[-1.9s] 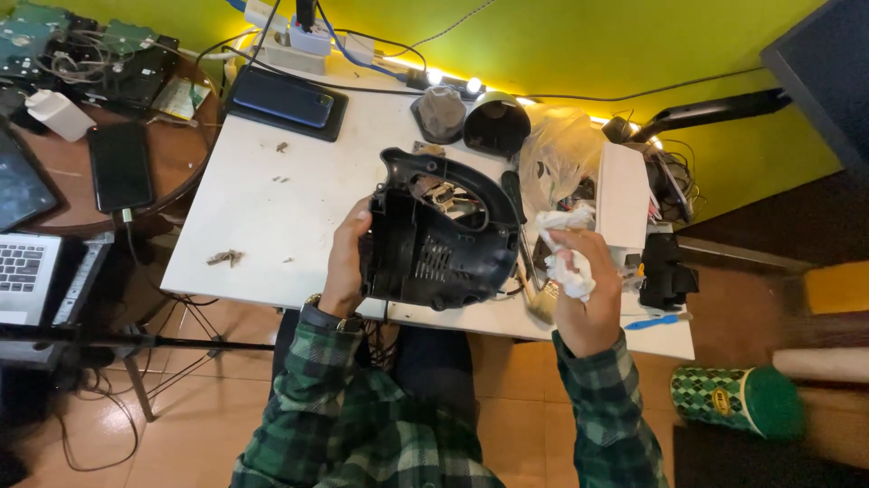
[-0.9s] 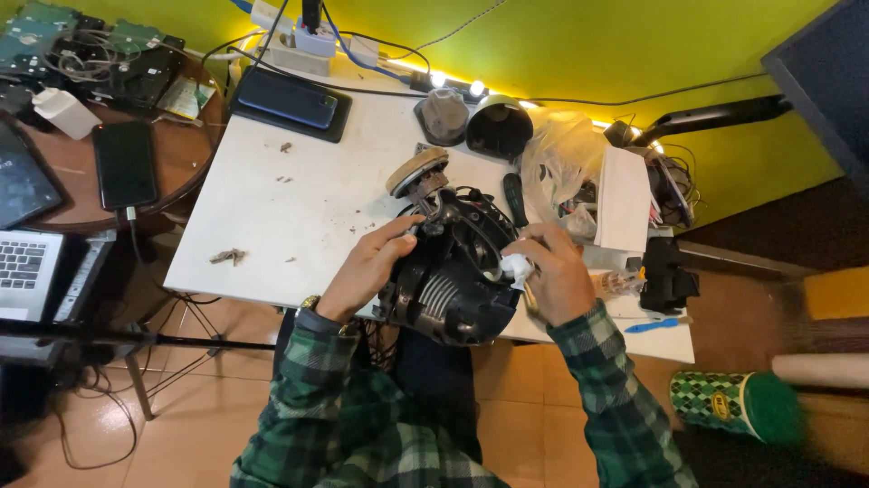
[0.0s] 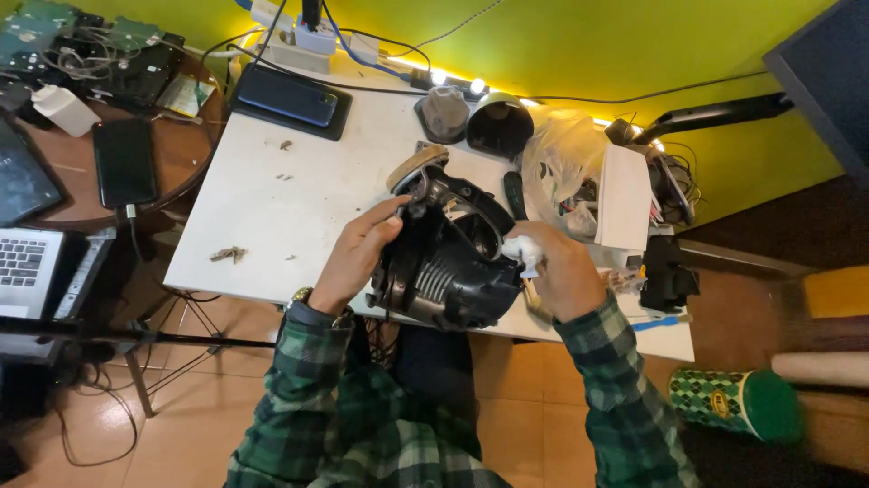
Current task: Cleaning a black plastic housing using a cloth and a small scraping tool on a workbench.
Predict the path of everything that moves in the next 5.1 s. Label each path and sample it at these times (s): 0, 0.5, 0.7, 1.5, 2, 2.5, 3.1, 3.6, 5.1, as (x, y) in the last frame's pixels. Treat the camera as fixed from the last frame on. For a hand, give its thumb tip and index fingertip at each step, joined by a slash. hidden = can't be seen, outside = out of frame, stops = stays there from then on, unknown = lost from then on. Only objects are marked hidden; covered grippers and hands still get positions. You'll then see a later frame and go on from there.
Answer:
empty black plastic housing half: (445, 264) (444, 264) (447, 268) (451, 298) (458, 296) (463, 259) (452, 241) (444, 237) (430, 245)
crumpled white cloth: (523, 252) (558, 241) (537, 242) (465, 229) (481, 221) (542, 220) (483, 212) (486, 361) (412, 372)
small clear spray bottle: hidden hidden hidden hidden hidden hidden (465, 322) (465, 322) (398, 374)
left hand: (394, 219)/(412, 201) (387, 221)/(415, 200) (393, 220)/(419, 198) (428, 244)/(443, 227) (426, 237)/(446, 221) (434, 232)/(436, 206) (435, 226)/(427, 198) (384, 222)/(384, 198) (357, 218)/(373, 206)
right hand: (528, 257)/(508, 235) (550, 225)/(551, 213) (534, 231)/(527, 219) (479, 222)/(465, 208) (482, 223)/(487, 200) (535, 216)/(528, 201) (483, 210)/(481, 205) (479, 366)/(494, 355) (408, 384)/(406, 351)

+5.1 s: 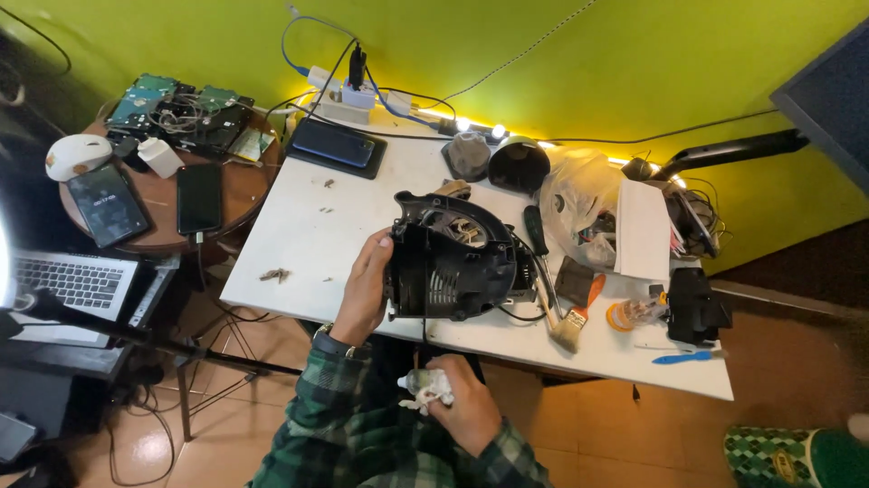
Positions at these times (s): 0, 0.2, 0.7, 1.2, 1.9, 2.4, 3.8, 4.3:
empty black plastic housing half: (451, 264) (438, 248) (354, 230) (357, 232) (440, 238) (383, 219) (321, 199) (311, 202)
crumpled white cloth: (433, 389) (466, 366) (386, 288) (420, 281) (497, 279) (451, 222) (462, 198) (553, 243)
small clear spray bottle: (418, 382) (426, 345) hidden hidden hidden hidden (373, 243) (373, 243)
left hand: (385, 238)/(400, 229) (372, 224)/(386, 216) (280, 225)/(294, 210) (283, 231)/(294, 216) (369, 225)/(381, 211) (260, 215)/(308, 205) (291, 193)/(280, 185) (437, 230)/(416, 208)
right hand: (429, 401)/(428, 368) (464, 368)/(456, 343) (385, 292)/(386, 259) (423, 272)/(418, 258) (500, 261)/(494, 250) (441, 208)/(445, 195) (449, 195)/(450, 206) (553, 228)/(545, 235)

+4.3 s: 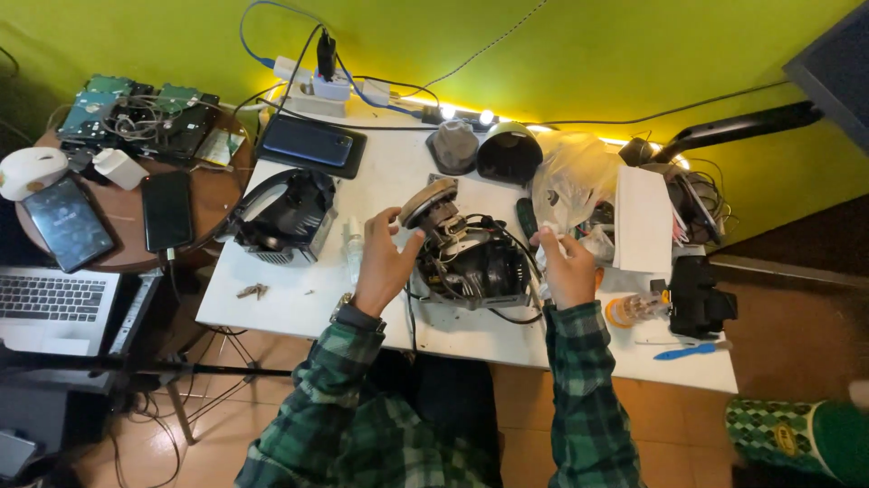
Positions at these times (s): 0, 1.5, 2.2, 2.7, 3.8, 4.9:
crumpled white cloth: (546, 244) (489, 238) (492, 243) (494, 244) (532, 246) (494, 275)
black housing half with motor and wires: (468, 258) (444, 247) (430, 243) (444, 246) (443, 247) (462, 221)
left hand: (420, 237)/(397, 214) (474, 302)/(429, 240) (478, 306)/(433, 245) (467, 295)/(415, 262) (470, 307)/(423, 251) (472, 308)/(426, 258)
right hand: (544, 229)/(536, 235) (497, 249)/(502, 241) (505, 261)/(497, 247) (501, 244)/(504, 237) (541, 247)/(539, 231) (505, 283)/(507, 275)

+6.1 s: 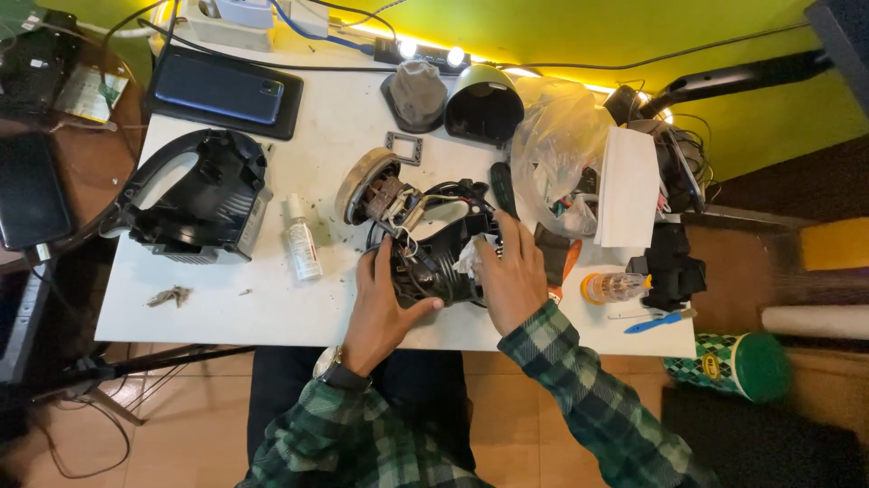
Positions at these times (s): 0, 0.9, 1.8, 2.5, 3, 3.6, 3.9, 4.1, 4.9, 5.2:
crumpled white cloth: (471, 258) (473, 259) (475, 278) (481, 284) (501, 253) (480, 240) (474, 243) stops
right hand: (481, 266)/(480, 242) (473, 310)/(469, 254) (483, 304)/(465, 253) (486, 305)/(471, 271) (526, 255)/(514, 233) (489, 248)/(484, 238) (484, 267)/(480, 265) (484, 276)/(469, 257) (483, 257)/(483, 256) (495, 241)/(499, 250)

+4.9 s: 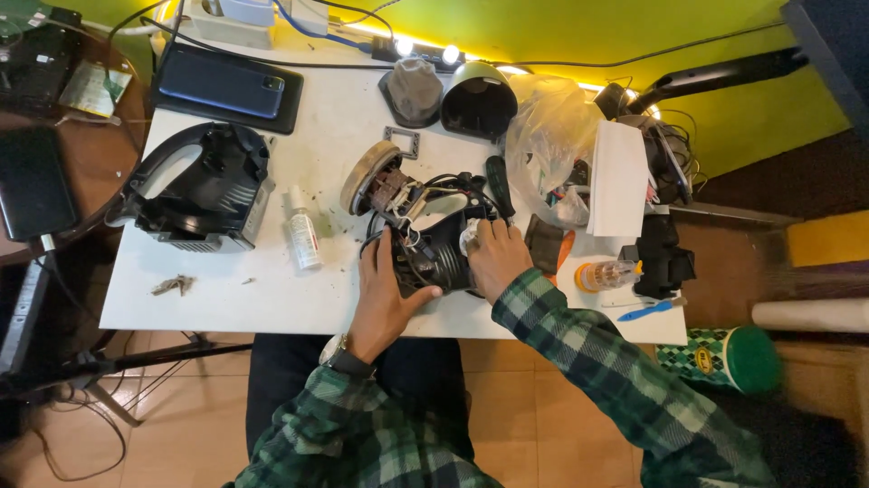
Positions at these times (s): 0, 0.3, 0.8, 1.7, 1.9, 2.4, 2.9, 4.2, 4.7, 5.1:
right hand: (481, 249)/(481, 247) (492, 233)/(496, 241) (471, 244)/(473, 242) (475, 252)/(474, 249) (480, 252)/(474, 246) (484, 250)/(475, 240) (487, 264)/(475, 256) (484, 257)/(484, 259) (488, 257)/(473, 240) (489, 262)/(478, 248)

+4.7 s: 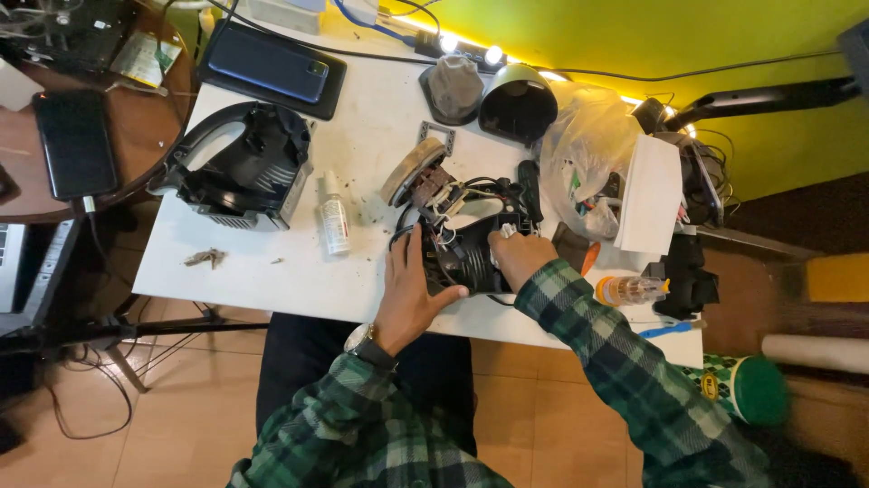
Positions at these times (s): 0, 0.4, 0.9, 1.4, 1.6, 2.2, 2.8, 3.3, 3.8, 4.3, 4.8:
crumpled white cloth: (504, 235) (502, 249) (503, 242) (508, 269) (513, 275) (480, 224) (477, 231) (475, 237) (482, 278) (489, 273) (506, 242)
right hand: (513, 260)/(500, 241) (515, 265)/(505, 250) (509, 256)/(514, 259) (516, 284)/(517, 278) (520, 282)/(515, 276) (487, 231)/(494, 235) (481, 257)/(481, 255) (486, 255)/(475, 247) (487, 276)/(479, 272) (488, 273)/(478, 267) (519, 241)/(504, 222)

